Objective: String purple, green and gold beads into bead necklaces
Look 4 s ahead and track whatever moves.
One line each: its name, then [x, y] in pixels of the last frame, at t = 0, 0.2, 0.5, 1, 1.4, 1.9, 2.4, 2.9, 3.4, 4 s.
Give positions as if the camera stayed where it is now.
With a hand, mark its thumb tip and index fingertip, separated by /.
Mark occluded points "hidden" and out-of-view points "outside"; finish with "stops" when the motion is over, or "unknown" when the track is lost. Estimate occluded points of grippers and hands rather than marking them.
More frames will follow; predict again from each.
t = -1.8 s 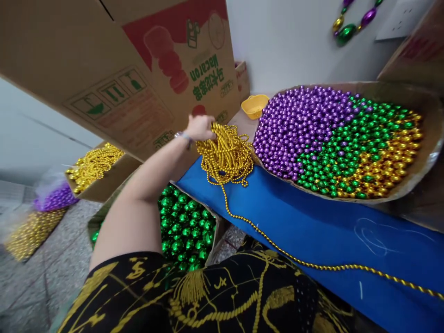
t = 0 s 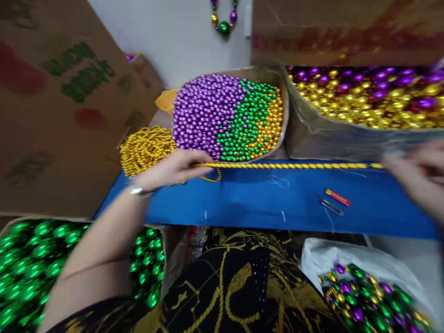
long gold bead chain: [148, 151] [172, 157] [162, 157] [165, 156] [161, 156] [162, 156] [159, 156] [159, 156] [155, 155] [155, 155]
short gold bead strand: hidden hidden [258, 198] [256, 202] [248, 215] [247, 215] [247, 215] [260, 185] [295, 179] [312, 171]
left hand: [214, 174]/[217, 172] [179, 170]/[185, 156] [214, 202]/[213, 201] [214, 210]/[215, 206] [207, 217]/[207, 216] [207, 217]/[207, 215] [205, 216]/[207, 215] [230, 191]/[229, 194] [191, 185]/[188, 189] [205, 184]/[201, 189]

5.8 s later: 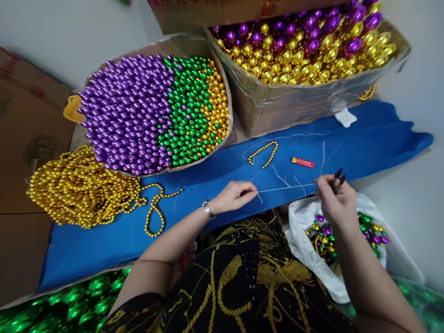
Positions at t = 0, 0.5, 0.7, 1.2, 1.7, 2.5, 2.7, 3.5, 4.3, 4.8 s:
metal thread snips: [338, 181] [294, 201] [283, 199] [294, 185] [307, 189] [312, 181] stops
long beading needle: [333, 154] [333, 154] [333, 154] [333, 154] [333, 154] [333, 154] [340, 150] hidden [263, 184] [262, 186]
left hand: [257, 194]/[257, 196] [269, 196]/[269, 198] [270, 196]/[269, 198] [271, 195]/[271, 195] [269, 189]/[268, 190] [266, 180]/[263, 182] [264, 178]/[262, 181] [257, 179]/[260, 181] [255, 181]/[257, 180] [254, 181]/[256, 181]
right hand: [318, 181]/[314, 182] [294, 205]/[294, 196] [283, 203]/[284, 195] [294, 191]/[293, 184] [305, 191]/[306, 192] [329, 167]/[322, 161] [332, 162]/[328, 163] [308, 169]/[303, 165] [267, 191]/[261, 184] [265, 191]/[258, 186]

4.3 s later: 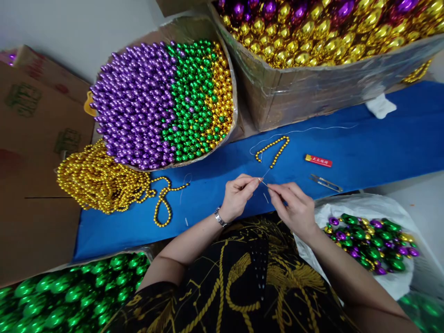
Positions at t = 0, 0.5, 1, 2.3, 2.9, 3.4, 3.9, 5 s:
short gold bead strand: [276, 144] [276, 144] [276, 144] [276, 144] [286, 156] [333, 136] [319, 149] [319, 149]
long beading needle: [267, 186] [266, 188] [267, 187] [272, 185] [342, 117] hidden hidden [246, 138]
left hand: [258, 182]/[262, 180] [258, 182]/[261, 181] [257, 183]/[260, 182] [256, 171]/[255, 173] [206, 168]/[206, 174] [237, 166]/[237, 172] [216, 119]/[217, 121] [210, 118]/[213, 113]
right hand: [272, 194]/[265, 185] [270, 194]/[262, 188] [271, 195]/[265, 189] [266, 186]/[258, 176] [331, 114]/[318, 128] unknown

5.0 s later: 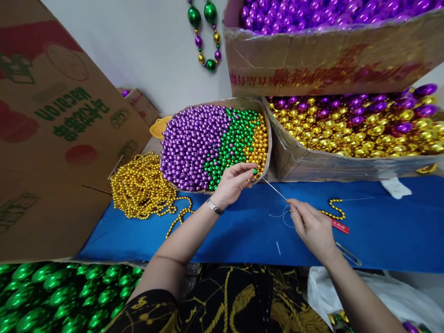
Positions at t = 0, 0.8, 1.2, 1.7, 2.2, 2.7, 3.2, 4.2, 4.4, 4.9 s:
long beading needle: [275, 190] [318, 187] [311, 183] [287, 187] [284, 188] [282, 193] [272, 195] [266, 185] [260, 184] [261, 191]
small green bead: [255, 172] [324, 200] [316, 199] [296, 201] [294, 202] [288, 201] [278, 202] [275, 200] [273, 201] [272, 204]
large gold bead: hidden hidden [309, 143] [277, 158] [272, 163] [271, 180] [260, 183] [268, 190] [266, 191] [264, 194]
small purple bead: hidden hidden hidden hidden hidden hidden hidden [245, 161] [249, 169] [251, 178]
left hand: [255, 172]/[256, 167] [332, 145]/[332, 145] [314, 142]/[315, 134] [277, 155]/[276, 150] [273, 162]/[271, 155] [273, 183]/[270, 171] [260, 187]/[258, 175] [244, 159]/[245, 158] [247, 168]/[248, 166] [256, 182]/[252, 174]
right hand: [291, 209]/[286, 201] [327, 209]/[323, 202] [320, 209]/[315, 205] [300, 210]/[295, 205] [298, 211]/[293, 206] [294, 209]/[289, 206] [282, 209]/[278, 206] [280, 209]/[276, 204] [278, 209]/[273, 205] [277, 212]/[273, 207]

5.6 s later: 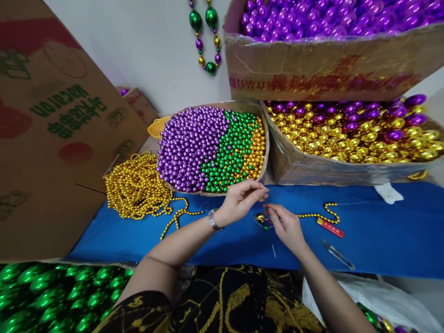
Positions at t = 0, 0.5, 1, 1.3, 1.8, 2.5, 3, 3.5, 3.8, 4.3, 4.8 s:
long beading needle: [264, 201] [268, 195] [247, 204] [243, 205] [211, 225] [222, 221] [234, 222] [241, 225] [242, 225] [245, 222] [247, 223]
small purple bead: [266, 218] [271, 215] [264, 216] [260, 217] [252, 218] stops
large green bead: hidden hidden hidden hidden [154, 220] [190, 213] [214, 217] [219, 219] [221, 216] [225, 213] [228, 213]
left hand: [264, 193]/[266, 194] [76, 232]/[55, 234] [123, 324]/[115, 313] [126, 329]/[116, 310] [149, 224]/[154, 203] [190, 220]/[191, 202] [219, 233]/[215, 202] [226, 239]/[221, 205] [228, 234]/[224, 202] [227, 226]/[229, 199] [230, 224]/[232, 200]
right hand: [269, 211]/[262, 208] [273, 214]/[269, 210] [254, 220]/[250, 216] [252, 222]/[248, 219] [233, 240]/[225, 235] [244, 236]/[236, 231] [245, 232]/[240, 228] [250, 231]/[244, 229] [251, 232]/[246, 230] [254, 231]/[249, 228] [256, 233]/[251, 230]

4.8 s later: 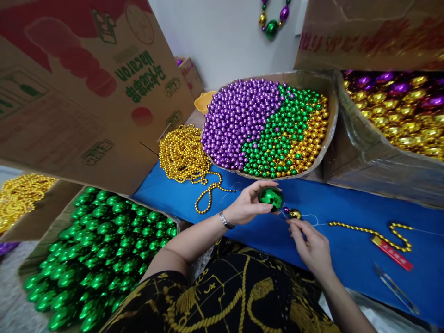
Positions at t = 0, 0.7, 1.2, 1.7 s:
long beading needle: [283, 215] [287, 218] [293, 194] [305, 193]
large green bead: [271, 199] [277, 205] [300, 208] [312, 209]
left hand: [273, 210]/[276, 186] [278, 216]/[283, 190] [297, 156]/[300, 154] [313, 149]/[317, 145]
right hand: [292, 227]/[287, 222] [292, 227]/[287, 222] [311, 227]/[305, 225] [322, 229]/[316, 226]

